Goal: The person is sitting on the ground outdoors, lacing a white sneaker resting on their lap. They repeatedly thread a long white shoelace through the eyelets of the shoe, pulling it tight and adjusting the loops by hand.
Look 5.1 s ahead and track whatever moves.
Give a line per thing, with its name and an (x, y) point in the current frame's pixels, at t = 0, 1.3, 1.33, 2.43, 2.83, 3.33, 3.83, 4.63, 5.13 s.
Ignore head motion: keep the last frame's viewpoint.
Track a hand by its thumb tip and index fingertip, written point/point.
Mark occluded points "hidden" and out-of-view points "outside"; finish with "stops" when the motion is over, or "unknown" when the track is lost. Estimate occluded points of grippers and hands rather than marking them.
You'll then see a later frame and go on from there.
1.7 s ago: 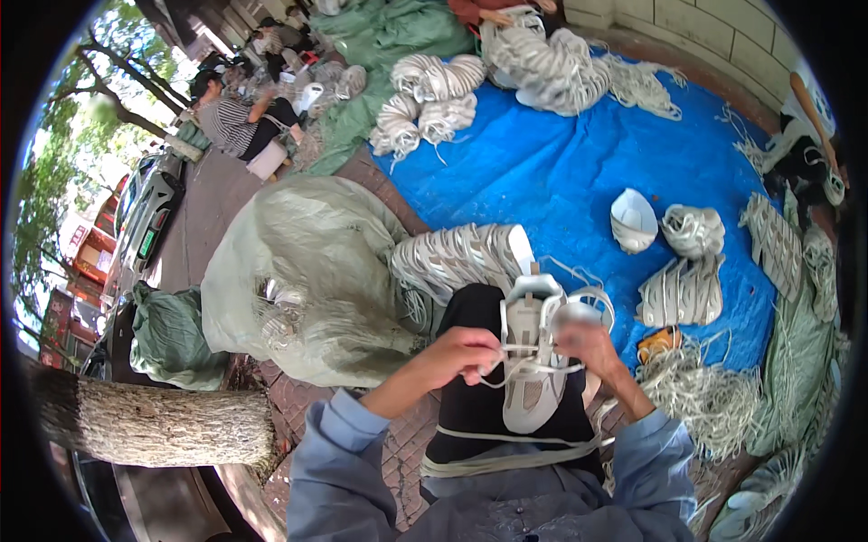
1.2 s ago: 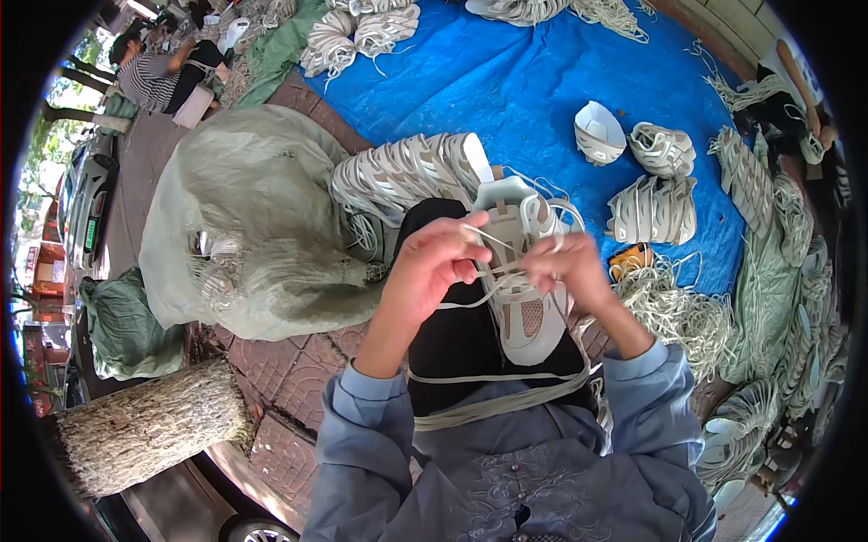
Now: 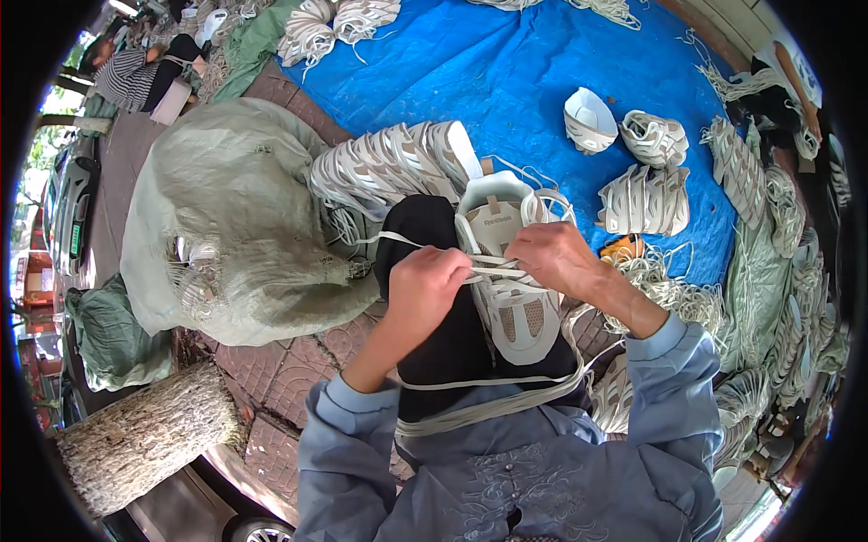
white and beige sneaker: (511, 271) (508, 269) (507, 272) (506, 268) (507, 269) (507, 274) (508, 272) (508, 268) (516, 253)
long white shoelace: (499, 270) (505, 267) (504, 269) (504, 267) (504, 268) (495, 273) (501, 267) (503, 264) (513, 256)
left hand: (462, 270)/(461, 269) (485, 254)/(483, 250) (484, 253)/(483, 249) (471, 256)/(471, 251) (471, 258)/(470, 252) (358, 276)/(355, 275) (340, 242)/(343, 231) (159, 294)/(158, 283) (140, 331)/(143, 324)
right hand: (525, 259)/(516, 256) (539, 283)/(542, 279) (538, 286)/(541, 280) (551, 275)/(547, 268) (557, 293)/(560, 284) (539, 257)/(545, 251) (568, 207)/(555, 206) (746, 162)/(740, 151) (800, 172)/(795, 163)

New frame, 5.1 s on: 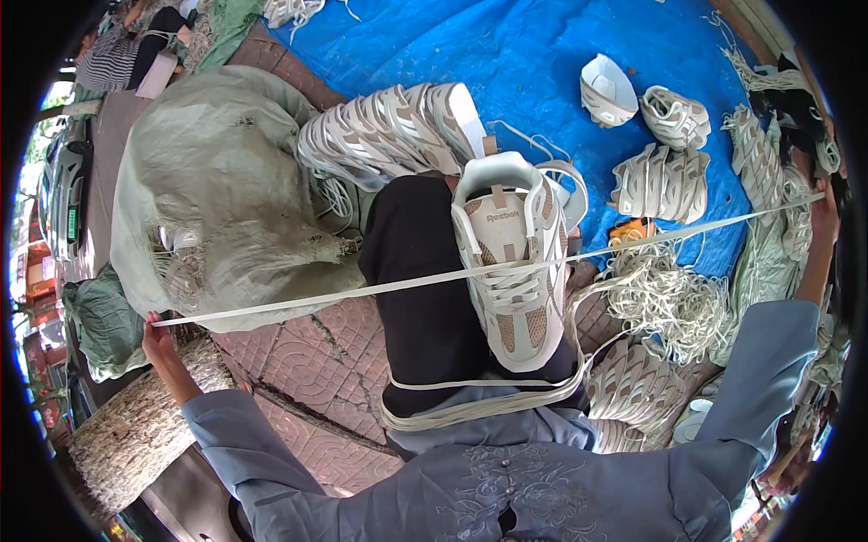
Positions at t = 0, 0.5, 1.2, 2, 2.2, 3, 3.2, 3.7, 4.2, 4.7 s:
long white shoelace: (509, 270) (505, 274) (485, 269) (500, 271) (515, 272) (513, 267) (511, 267) (505, 278) (513, 273) (519, 273)
left hand: (146, 317)/(148, 309) (423, 253)/(428, 247) (471, 289)/(472, 279) (478, 262)/(477, 252) (493, 256)/(491, 248) (486, 238)/(483, 238) (493, 254)/(496, 245) (509, 243)/(511, 239) (526, 234)/(528, 233) (541, 244)/(539, 242)
right hand: (832, 189)/(828, 177) (745, 157)/(741, 142) (498, 280)/(499, 282) (525, 268)/(523, 257) (525, 261)/(522, 255) (548, 248)/(549, 242) (551, 251)/(551, 244) (532, 255)/(531, 245) (550, 242)/(551, 238) (561, 254)/(564, 248)

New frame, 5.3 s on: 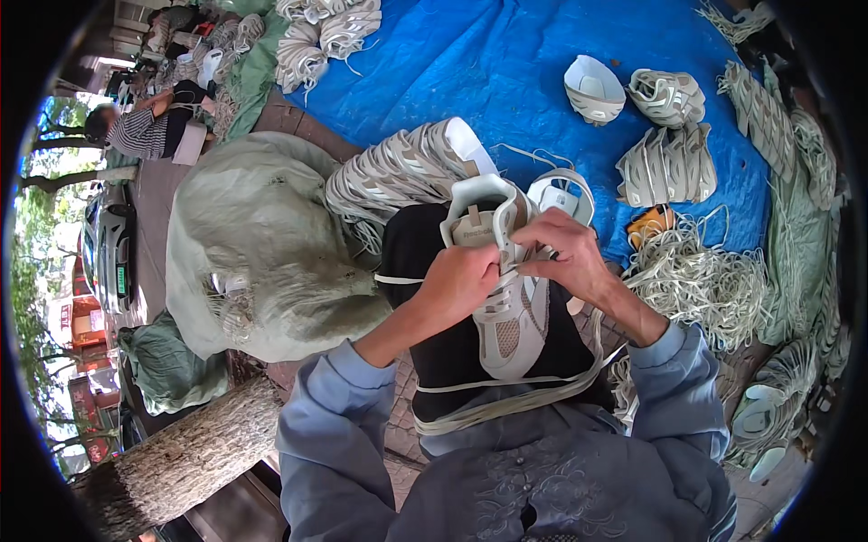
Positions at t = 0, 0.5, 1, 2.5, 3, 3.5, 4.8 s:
long white shoelace: (502, 280) (486, 278) (479, 261) (492, 268) (490, 265) stops
left hand: (494, 267)/(491, 270) (437, 271)/(449, 272) (329, 255)/(331, 248) (466, 286)/(465, 281) (450, 274)/(455, 262) (463, 273)/(463, 264) (467, 275)/(466, 264)
right hand: (528, 267)/(520, 247) (521, 251)/(516, 239) (609, 124)/(596, 136) (517, 249)/(510, 246) (521, 245)/(512, 246) (546, 220)/(542, 221) (595, 183)/(589, 182)

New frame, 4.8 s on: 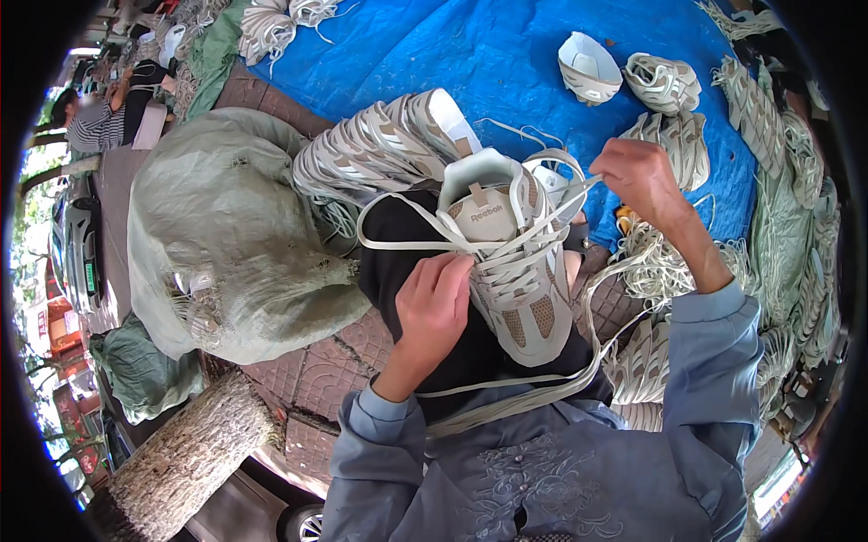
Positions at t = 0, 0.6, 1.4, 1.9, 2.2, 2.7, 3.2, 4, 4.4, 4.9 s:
white and beige sneaker: (507, 262) (508, 263) (506, 266) (506, 265) (500, 268) (510, 264) (509, 270) (509, 274) (493, 287) (500, 303)
long white shoelace: (499, 255) (505, 258) (500, 263) (500, 266) (496, 263) (500, 256) (512, 255) (471, 276) (488, 278) (491, 294)
left hand: (467, 271)/(468, 259) (470, 256)/(472, 250) (459, 249)/(463, 245) (457, 251)/(465, 244) (425, 265)/(431, 256) (290, 251)/(296, 234) (483, 254)/(477, 228) (168, 239)/(176, 233) (163, 266)/(167, 262) (107, 291)/(112, 284)
right hand: (608, 173)/(603, 172) (553, 252)/(556, 247) (545, 254)/(547, 253) (537, 258)/(538, 256) (557, 254)/(541, 243) (574, 222)/(561, 197) (610, 180)/(601, 172) (474, 257)/(462, 250) (747, 52)/(722, 39) (818, 131)/(810, 127)

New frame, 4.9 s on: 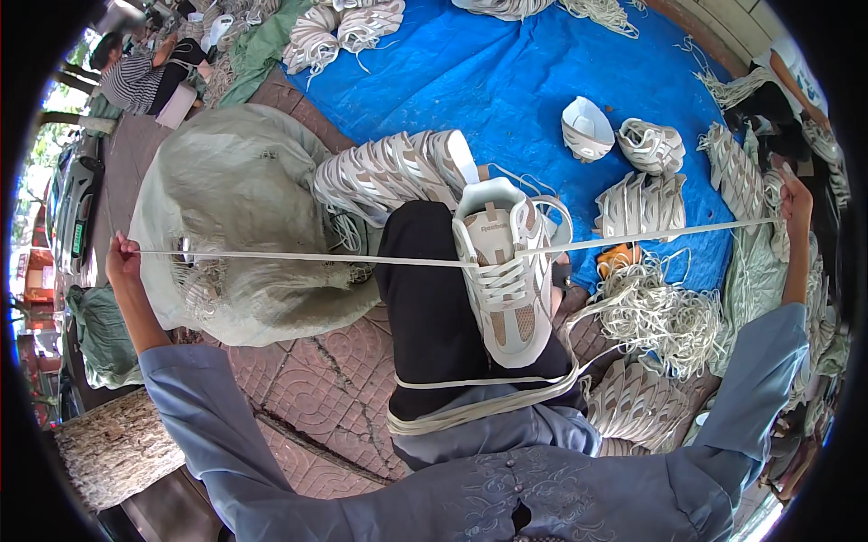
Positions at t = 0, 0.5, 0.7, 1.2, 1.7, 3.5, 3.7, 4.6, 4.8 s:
white and beige sneaker: (505, 275) (500, 275) (505, 273) (524, 273) (507, 275) stops
long white shoelace: (498, 267) (494, 266) (499, 262) (520, 263) (505, 271) (493, 287) stops
left hand: (113, 234)/(119, 229) (242, 194)/(250, 188) (362, 206)/(371, 202) (404, 218)/(413, 211) (490, 252)/(490, 249) (475, 265)/(478, 263) (476, 267)/(480, 264) (469, 272)/(470, 270) (473, 271)/(477, 267)
right hand: (788, 175)/(781, 174) (823, 197)/(817, 182) (832, 207)/(828, 192) (776, 194)/(771, 183) (517, 250)/(521, 249) (504, 262)/(509, 260) (506, 262)/(510, 262) (495, 273)/(503, 272) (501, 275)/(509, 274)

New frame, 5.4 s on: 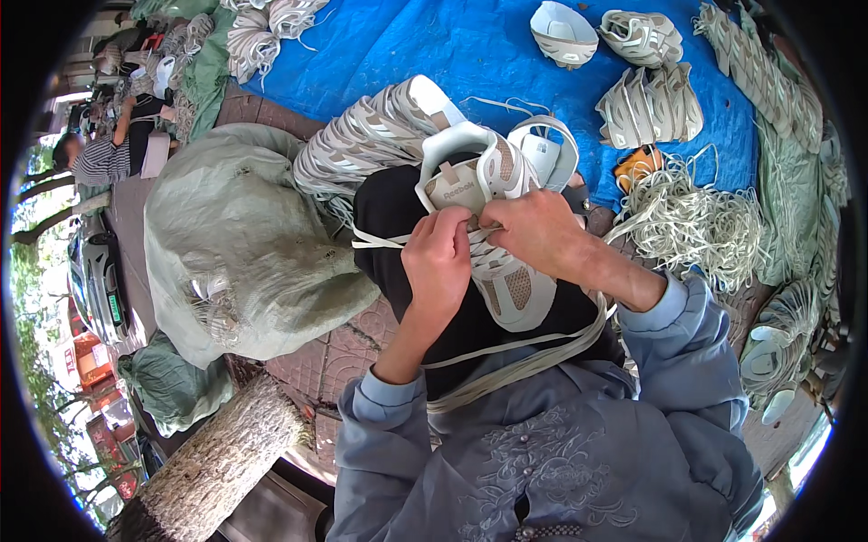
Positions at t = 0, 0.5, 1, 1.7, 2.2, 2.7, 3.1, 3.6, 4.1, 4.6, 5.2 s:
white and beige sneaker: (491, 229) (491, 227) (489, 227) (488, 223) (491, 224) (485, 223) (485, 224) (490, 224) (487, 225) (484, 231) (460, 239)
long white shoelace: (484, 248) (425, 244) (451, 236) (458, 234) (502, 230) (478, 248) (494, 241) (489, 235) (497, 245) (473, 224) (448, 233)
left hand: (460, 231)/(464, 218) (477, 253)/(472, 224) (491, 264)/(487, 235) (509, 267)/(503, 244) (483, 237)/(495, 228) (456, 252)/(454, 243) (468, 229)/(468, 218) (461, 226)/(461, 219) (466, 228)/(460, 207) (341, 241)/(336, 234) (162, 354)/(159, 354)
right hand: (494, 235)/(493, 224) (506, 260)/(496, 233) (495, 221)/(491, 215) (504, 217)/(500, 208) (524, 193)/(505, 192) (486, 230)/(484, 223) (501, 215)/(493, 216) (497, 199)/(488, 198) (470, 206)/(465, 195) (528, 139)/(516, 134) (718, 6)/outside

